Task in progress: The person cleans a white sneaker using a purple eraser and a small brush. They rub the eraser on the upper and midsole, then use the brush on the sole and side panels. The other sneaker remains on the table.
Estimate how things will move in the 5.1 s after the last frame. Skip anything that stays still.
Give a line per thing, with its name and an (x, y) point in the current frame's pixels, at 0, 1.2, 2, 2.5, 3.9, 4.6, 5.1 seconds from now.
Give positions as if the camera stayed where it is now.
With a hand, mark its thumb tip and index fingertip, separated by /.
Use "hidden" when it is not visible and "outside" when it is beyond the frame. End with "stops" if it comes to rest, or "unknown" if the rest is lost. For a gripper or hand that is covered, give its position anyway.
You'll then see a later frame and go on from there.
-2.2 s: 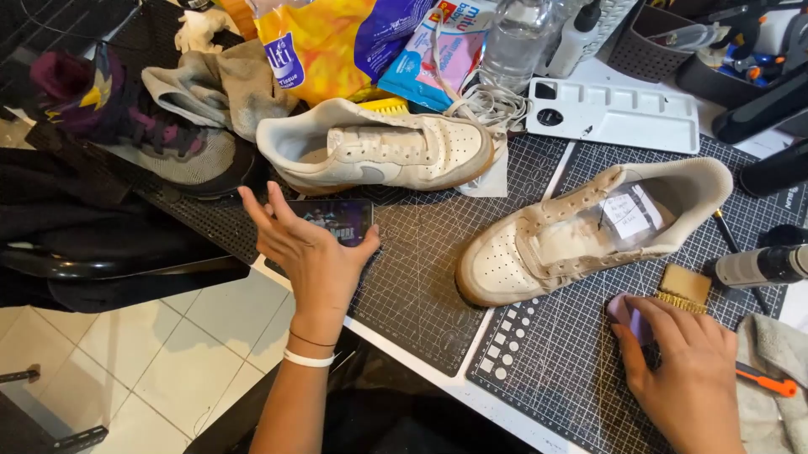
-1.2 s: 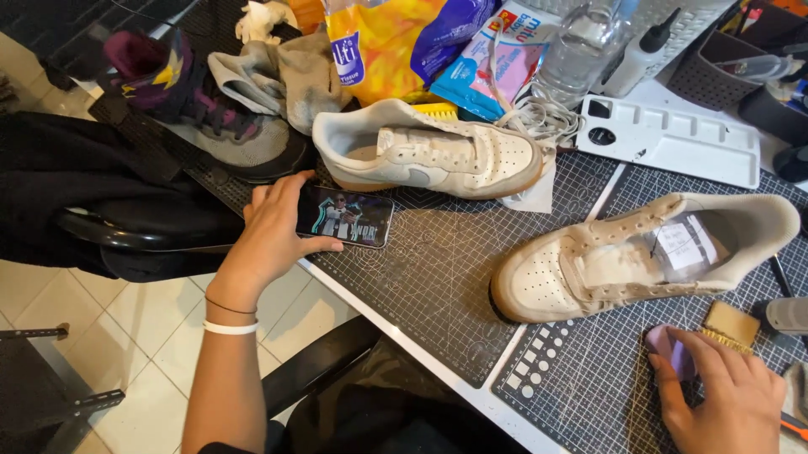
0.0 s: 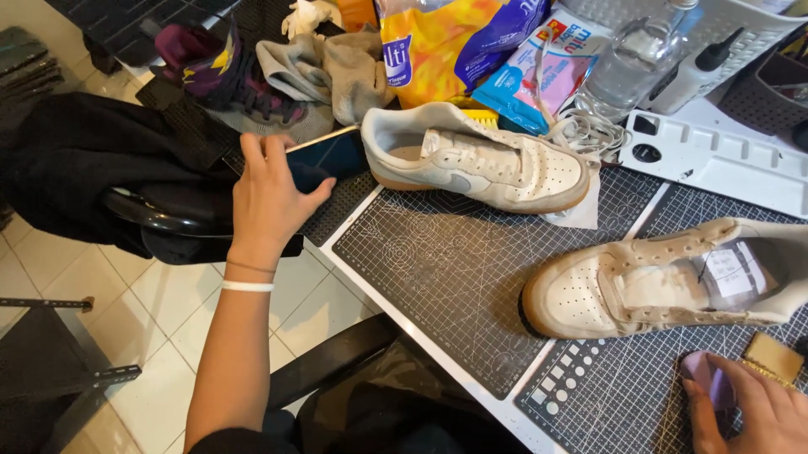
white sneaker with gum sole and paper tag: (663, 282) (663, 282) (663, 282) (663, 282) (663, 282) (606, 265) (561, 289)
purple eraser block: (708, 378) (705, 378) (705, 379) (704, 379) (725, 388) outside hidden
left hand: (329, 182)/(286, 149) (309, 200)/(282, 142) (302, 194)/(279, 130) (304, 193)/(282, 131) (491, 367)/(518, 382) (702, 369)/(702, 321) (663, 322)/(654, 293)
right hand: (689, 375)/(720, 358) (686, 377)/(717, 356) (687, 380)/(716, 353) (688, 386)/(717, 358) (703, 389)/(728, 359) outside outside

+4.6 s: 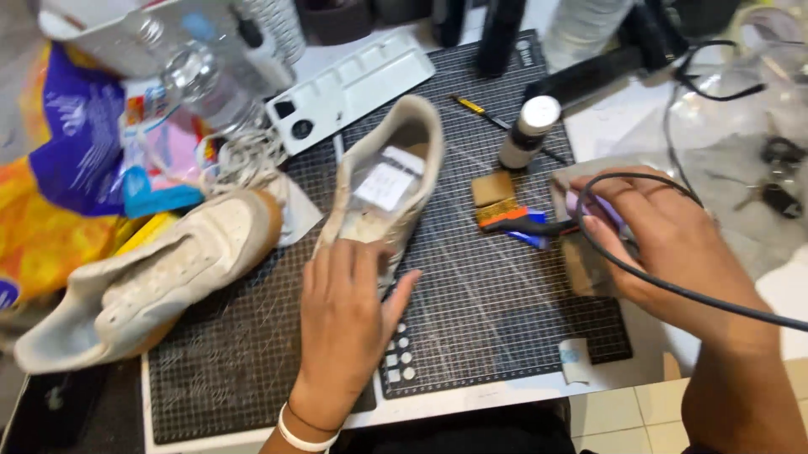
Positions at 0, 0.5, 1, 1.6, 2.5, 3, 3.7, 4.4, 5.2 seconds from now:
white sneaker with gum sole and paper tag: (372, 221) (364, 268) (361, 263) (364, 265) (232, 266) (233, 297) (259, 259) (346, 282) (348, 292)
purple eraser block: (591, 208) hidden hidden hidden (646, 160) stops
small dark bottle with white cap: (528, 132) (528, 132) (544, 64) (549, 37) hidden hidden hidden (539, 52) (539, 52)
small folded sandpaper piece: (574, 361) (574, 361) (574, 361) (574, 361) (565, 347) (583, 355) hidden hidden (506, 232)
left hand: (419, 275)/(378, 252) (357, 280)/(342, 261) (346, 253)/(321, 193) (354, 233)/(350, 189) (219, 290)/(183, 198) (224, 321)/(197, 233) (239, 289)/(213, 210) (321, 286)/(336, 214) (350, 239)/(360, 258)
right hand: (588, 218)/(581, 194) (636, 174)/(633, 144) (544, 54)/(551, 14) (535, 33)/outside (568, 359)/(543, 331) (582, 372)/(565, 348) (494, 305)/(492, 249) (543, 278)/(538, 257) (513, 240)/(500, 212)

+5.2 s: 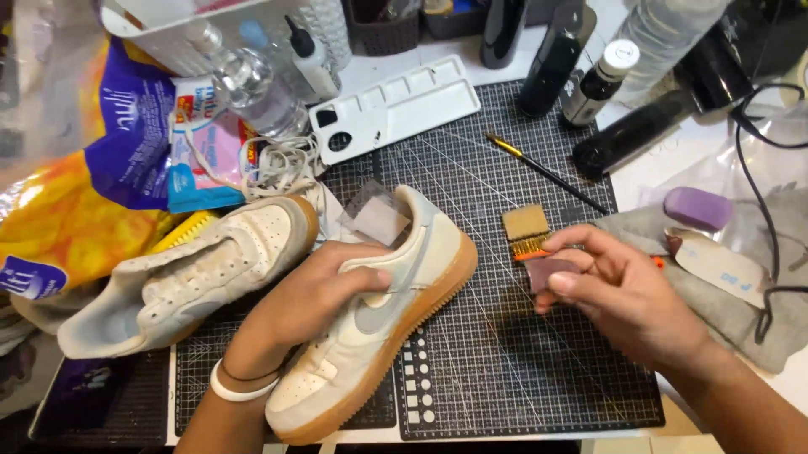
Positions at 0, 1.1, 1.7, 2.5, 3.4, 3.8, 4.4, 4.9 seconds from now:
white sneaker with gum sole and paper tag: (376, 309) (352, 308) (369, 308) (374, 317) stops
purple eraser block: (697, 208) (697, 208) (697, 208) (684, 203) (461, 253) (445, 294) (461, 251) (444, 296)
small folded sandpaper piece: (550, 274) (413, 242) (516, 181) (535, 195) stops
left hand: (394, 270)/(400, 287) (390, 252)/(347, 281) (401, 261)/(386, 296) (402, 264)/(386, 290) (408, 268)/(393, 296) (415, 274)/(400, 300) (414, 272)/(398, 298) (405, 265)/(395, 295)
right hand: (558, 284)/(545, 252) (424, 260)/(407, 241) (515, 200)/(504, 175) (673, 214)/(696, 201) (457, 285)/(456, 243) (448, 310)/(446, 261) (453, 263)/(459, 220) (444, 295)/(446, 250)

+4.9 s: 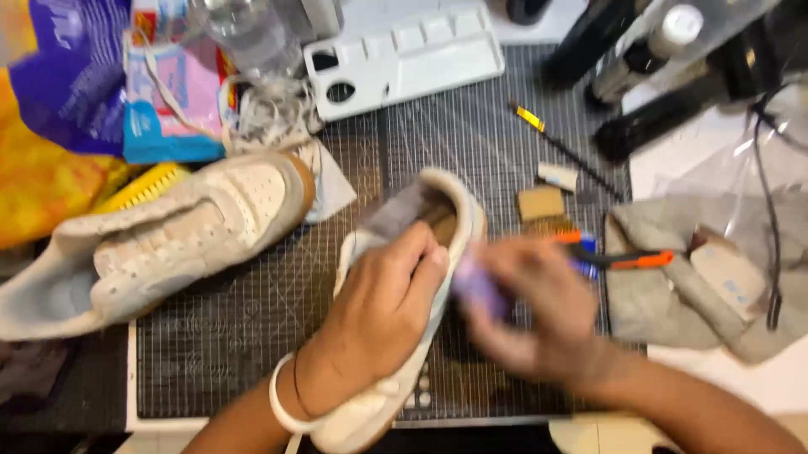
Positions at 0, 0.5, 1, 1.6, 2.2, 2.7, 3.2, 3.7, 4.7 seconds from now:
white sneaker with gum sole and paper tag: (404, 306) (415, 316) (401, 292) (403, 299) (415, 293) (419, 295) (417, 288) (442, 305) (447, 311)
purple eraser block: (481, 286) (509, 283) (466, 284) (510, 270) (563, 271) (575, 271) (574, 268) (658, 273) (578, 253)
left hand: (440, 250)/(424, 282) (475, 287)/(463, 231) (445, 308)/(446, 286) (453, 300)/(460, 239) (475, 296)/(463, 221) (472, 295)/(474, 231) (472, 299)/(469, 220) (478, 298)/(476, 240) (489, 285)/(493, 233)
right hand: (474, 284)/(486, 235) (481, 279)/(491, 233) (480, 274)/(477, 241) (481, 293)/(474, 247) (484, 296)/(484, 244) (484, 295)/(486, 241) (484, 301)/(488, 247) (514, 290)/(529, 229) (496, 280)/(504, 229)

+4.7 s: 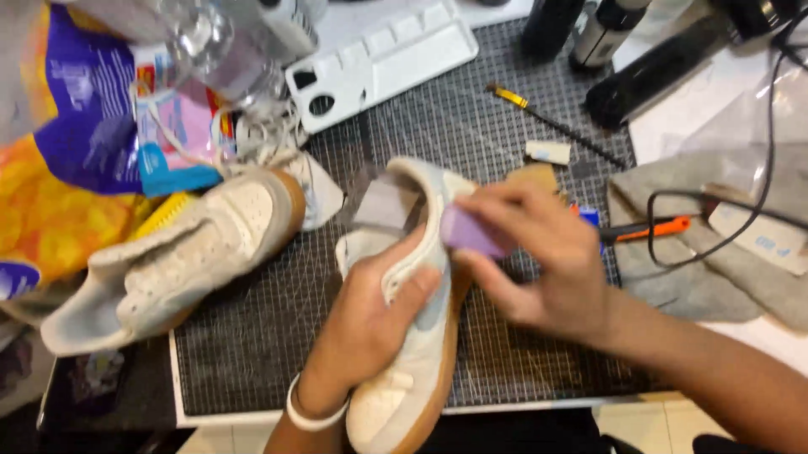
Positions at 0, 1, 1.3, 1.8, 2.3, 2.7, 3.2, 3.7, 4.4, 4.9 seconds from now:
white sneaker with gum sole and paper tag: (407, 303) (413, 309) (417, 306) (422, 309) (426, 300) (427, 303) (426, 310) (429, 314) (434, 336) (399, 327)
purple eraser block: (473, 232) (471, 234) (463, 290) (465, 294) (475, 273) (470, 290) (457, 300) (461, 314) (520, 307) (463, 260)
left hand: (438, 274)/(453, 221) (418, 259)/(437, 207) (422, 265)/(434, 210) (425, 269)/(436, 215) (424, 271)/(431, 215) (422, 271)/(430, 215) (419, 272)/(438, 216) (420, 272)/(436, 219) (454, 300)/(450, 337) (407, 262)/(417, 308)
right hand: (458, 268)/(459, 216) (453, 266)/(459, 214) (453, 283)/(462, 237) (461, 297)/(461, 240) (459, 296)/(464, 240) (461, 285)/(465, 237) (470, 311)/(455, 257) (474, 331)/(455, 276) (484, 290)/(482, 282) (443, 244)/(452, 247)

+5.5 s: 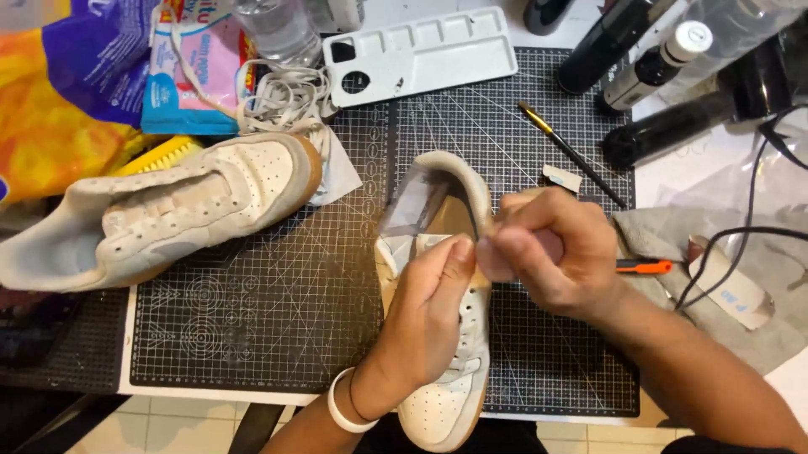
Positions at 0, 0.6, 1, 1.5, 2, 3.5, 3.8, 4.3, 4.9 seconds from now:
white sneaker with gum sole and paper tag: (442, 300) (445, 299) (446, 300) (444, 303) (447, 300) (477, 314) (476, 311) (461, 310) (460, 310)
purple eraser block: (515, 255) (518, 258) (525, 261) (515, 255) (520, 238) (525, 248) (522, 250) (519, 233) (502, 266)
left hand: (467, 240)/(466, 286) (470, 239)/(468, 284) (459, 234)/(476, 286) (459, 234)/(466, 288) (455, 233)/(473, 286) (470, 238)/(471, 284) (466, 240)/(467, 284) (442, 243)/(480, 271) (438, 236)/(441, 283)
right hand: (504, 238)/(505, 246) (496, 236)/(510, 245) (494, 236)/(512, 260) (500, 219)/(503, 248) (488, 228)/(492, 256) (517, 223)/(507, 240) (514, 227)/(505, 243) (514, 201)/(498, 225) (504, 219)/(492, 240)

